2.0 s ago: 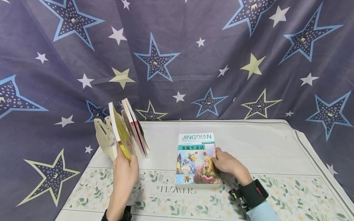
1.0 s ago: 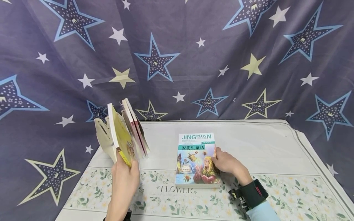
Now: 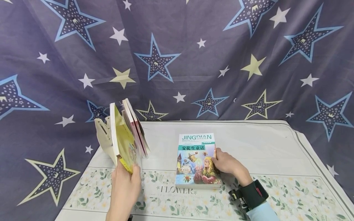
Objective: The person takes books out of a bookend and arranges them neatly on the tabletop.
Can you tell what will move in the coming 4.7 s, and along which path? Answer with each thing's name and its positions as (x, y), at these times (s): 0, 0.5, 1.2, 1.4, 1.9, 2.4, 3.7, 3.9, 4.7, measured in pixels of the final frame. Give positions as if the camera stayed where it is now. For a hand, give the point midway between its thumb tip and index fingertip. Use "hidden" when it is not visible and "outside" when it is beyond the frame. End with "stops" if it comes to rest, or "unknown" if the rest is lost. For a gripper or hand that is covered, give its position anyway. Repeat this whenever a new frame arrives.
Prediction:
yellow book with lion cover: (124, 139) (127, 140) (135, 140) (137, 140) (144, 141) (148, 141) (161, 141) (162, 141) (169, 143)
left hand: (126, 157) (130, 158) (136, 157) (136, 156) (142, 156) (145, 155) (158, 154) (159, 154) (164, 153)

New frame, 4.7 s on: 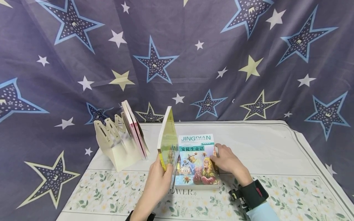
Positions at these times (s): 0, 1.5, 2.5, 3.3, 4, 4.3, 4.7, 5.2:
yellow book with lion cover: (169, 144) (179, 145) (179, 145) (180, 145) (182, 146) (183, 148) stops
left hand: (163, 154) (169, 150) (171, 150) (165, 141) (162, 142) stops
right hand: (207, 149) (187, 141) (188, 143) (191, 146) (193, 149) (195, 149) (195, 151) (198, 152)

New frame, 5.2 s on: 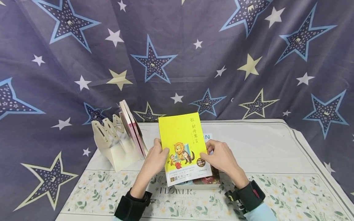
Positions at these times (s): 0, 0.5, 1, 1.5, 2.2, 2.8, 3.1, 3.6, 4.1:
yellow book with lion cover: (184, 149) (185, 149) (188, 149) (189, 150) (191, 152) (193, 152) (194, 153) stops
left hand: (160, 145) (161, 143) (162, 142) (163, 144) (167, 148) (172, 153) (173, 154) (174, 156) (174, 157)
right hand: (197, 152) (198, 152) (200, 152) (202, 154) (204, 154) (205, 154) stops

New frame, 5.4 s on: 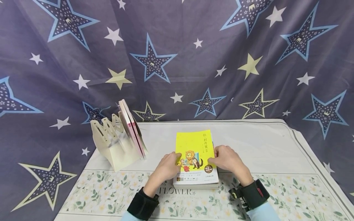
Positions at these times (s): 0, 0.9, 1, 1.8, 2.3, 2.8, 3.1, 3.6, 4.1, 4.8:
left hand: (173, 159) (175, 159) (175, 160) (175, 158) (175, 157) (174, 157) (168, 159) (148, 160) (131, 150) (129, 144)

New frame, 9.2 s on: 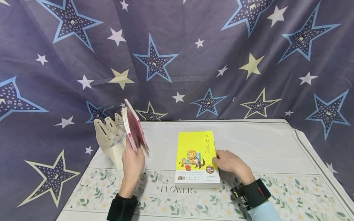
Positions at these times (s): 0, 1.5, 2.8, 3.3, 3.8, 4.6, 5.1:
left hand: (128, 140) (124, 139) (124, 144) (125, 147) (126, 151) (129, 153) (132, 152)

